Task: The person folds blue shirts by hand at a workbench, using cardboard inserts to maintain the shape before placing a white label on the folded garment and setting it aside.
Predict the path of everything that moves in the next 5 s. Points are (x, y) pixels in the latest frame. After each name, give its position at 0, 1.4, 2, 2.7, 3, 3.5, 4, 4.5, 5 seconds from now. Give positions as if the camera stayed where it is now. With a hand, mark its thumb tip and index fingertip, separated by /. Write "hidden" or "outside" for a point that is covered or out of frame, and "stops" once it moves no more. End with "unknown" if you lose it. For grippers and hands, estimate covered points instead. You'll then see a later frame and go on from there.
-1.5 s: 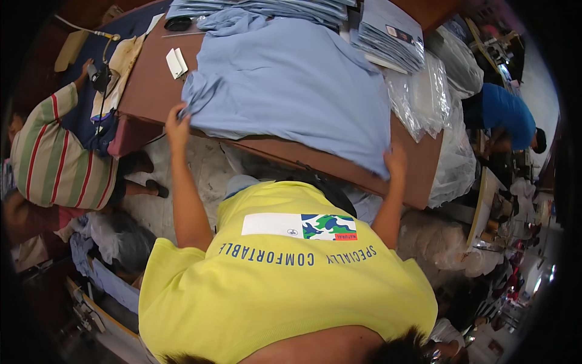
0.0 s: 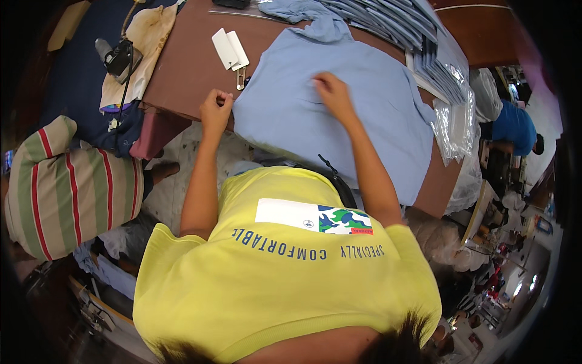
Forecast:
light blue long-sleeved shirt: (332, 109) (332, 107) (332, 107) (332, 107) (332, 107) (332, 107) (332, 107) (347, 108) (351, 110)
metal thread snips: (241, 78) (241, 78) (237, 60) (251, 103) (248, 102) (249, 92) (203, 80) (180, 75) (180, 75)
white hang tags on string: (230, 49) (228, 56) (245, 42) (235, 49) stops
left hand: (232, 95)/(227, 99) (228, 99)/(223, 94) (228, 97)/(224, 92) (230, 89)/(225, 83) (231, 90)/(225, 81) (194, 101)/(191, 98) (206, 95)/(198, 83) (266, 88)/(267, 69) (276, 72)/(276, 53)
right hand: (317, 83)/(315, 79) (251, 60)/(260, 49) (244, 64)/(248, 59) (249, 107)/(257, 98) (245, 106)/(250, 100) (248, 97)/(255, 89) (210, 92)/(205, 72) (403, 134)/(408, 130) (419, 107)/(427, 104)

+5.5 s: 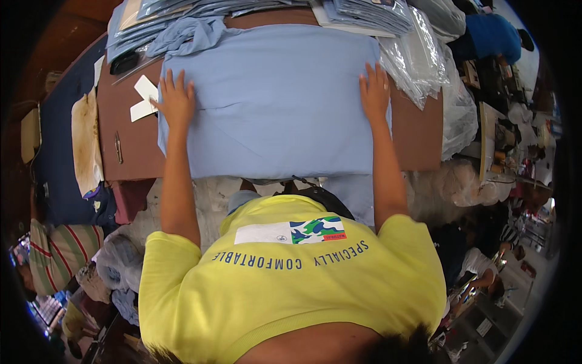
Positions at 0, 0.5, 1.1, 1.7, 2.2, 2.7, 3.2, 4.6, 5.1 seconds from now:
light blue long-sleeved shirt: (276, 102) (281, 99) (268, 97) (268, 97) (268, 97) (268, 97) (268, 97) (268, 97) (288, 91)
tan cardboard insert: hidden hidden hidden hidden (336, 1) (262, 123) (199, 146) (193, 127) (197, 121)
left hand: (191, 84)/(181, 70) (188, 129)/(177, 114) (192, 127)/(180, 117) (194, 130)/(180, 120) (196, 128)/(182, 117) (178, 148)/(166, 136) (181, 148)/(169, 140) (211, 126)/(197, 110) (220, 119)/(210, 99)
right hand: (361, 77)/(368, 64) (368, 113)/(374, 102) (324, 25)/(320, 22) (316, 12)/(315, 11) outside (322, 22)/(299, 19) (180, 99)/(170, 86) (201, 110)/(192, 95) (207, 26)/(214, 16)

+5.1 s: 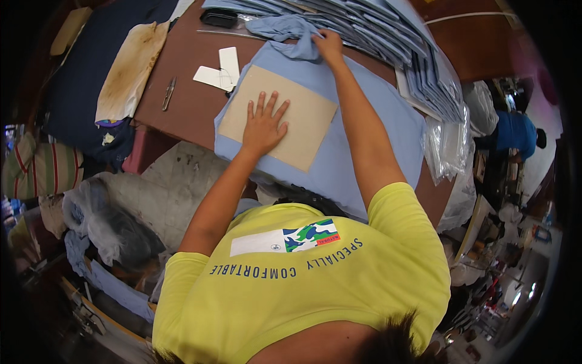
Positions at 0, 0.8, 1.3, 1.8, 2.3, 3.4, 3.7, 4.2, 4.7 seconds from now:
light blue long-sleeved shirt: (336, 126) (324, 148) (317, 147) (316, 140) (322, 142) (323, 142) (324, 143) (324, 145) (319, 144)
tan cardboard insert: (278, 116) (274, 129) (272, 136) (282, 140) (255, 122) stops
left hand: (285, 124)/(286, 102) (274, 119)/(274, 100) (271, 117)/(274, 101) (252, 116)/(258, 103) (245, 84)/(284, 68) (239, 92)/(251, 78) (237, 89)/(251, 75) (192, 123)/(179, 111) (247, 173)/(238, 164)
right hand: (309, 37)/(317, 31) (415, 161)/(417, 152) (413, 158)/(417, 161) (413, 140)/(418, 140) (267, 148)/(263, 132) (360, 155)/(367, 149) (369, 138)/(373, 134) (385, 229)/(384, 230) (380, 217)/(385, 212)

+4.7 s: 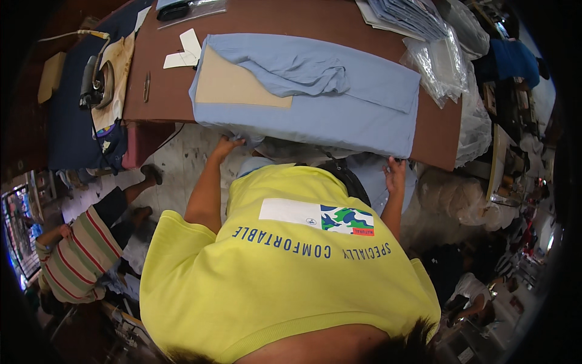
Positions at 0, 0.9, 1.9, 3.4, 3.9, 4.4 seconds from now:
light blue long-sleeved shirt: (307, 96) (312, 82) (300, 78) (317, 80) (319, 82) (325, 82)
left hand: (242, 141)/(234, 135) (229, 38)/(236, 42) (220, 52)/(242, 65) (281, 68)/(273, 47) (358, 74)/(360, 62) (405, 84)/(403, 78)
right hand: (390, 158)/(395, 153) (415, 102)/(412, 100) (293, 73)/(294, 62) (404, 103)/(416, 103) (405, 119)/(412, 123) (407, 127)/(414, 126)

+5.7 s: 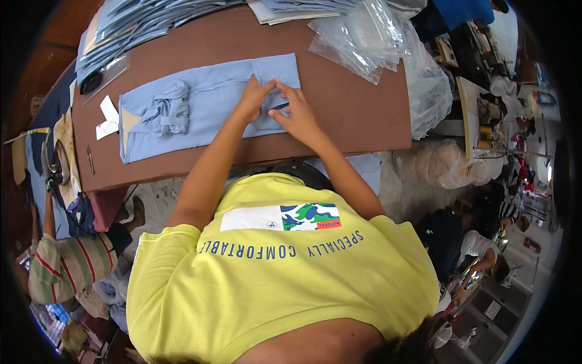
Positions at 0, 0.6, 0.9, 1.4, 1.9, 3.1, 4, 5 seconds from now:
light blue long-sleeved shirt: (211, 105) (214, 105) (213, 105) (213, 107) (207, 106) (162, 118) (154, 120) (154, 119)
left hand: (277, 78)/(261, 72) (288, 90)/(290, 82) (283, 87)/(288, 81) (283, 90)/(289, 82) (313, 127)/(298, 96) (133, 148)/(130, 142) (179, 116)/(169, 97) (172, 117)/(173, 108)
right hand: (273, 114)/(280, 88) (311, 102)/(308, 95) (303, 103)/(303, 97) (306, 111)/(309, 108) (309, 77)/(286, 68) (134, 95)/(133, 89) (190, 103)/(184, 90) (205, 119)/(204, 116)

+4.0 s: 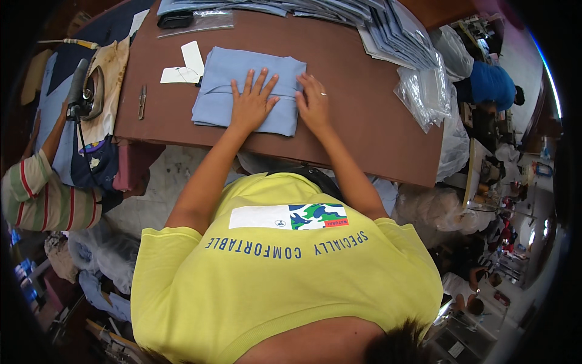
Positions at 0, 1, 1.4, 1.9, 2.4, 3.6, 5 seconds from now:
light blue long-sleeved shirt: (250, 91) (250, 90) (252, 90) (252, 91) (288, 97) (297, 99) (295, 98)
left hand: (276, 99)/(276, 77) (273, 97)/(278, 89) (212, 86)/(201, 85) (248, 64)/(237, 64) (365, 114)/(363, 100) (237, 87)/(231, 76) (253, 76)/(259, 67)
right hand: (298, 93)/(299, 78) (302, 112)/(304, 110) (291, 89)/(290, 84) (316, 69)/(301, 64) (395, 121)/(375, 113) (277, 77)/(283, 60) (366, 94)/(378, 77)

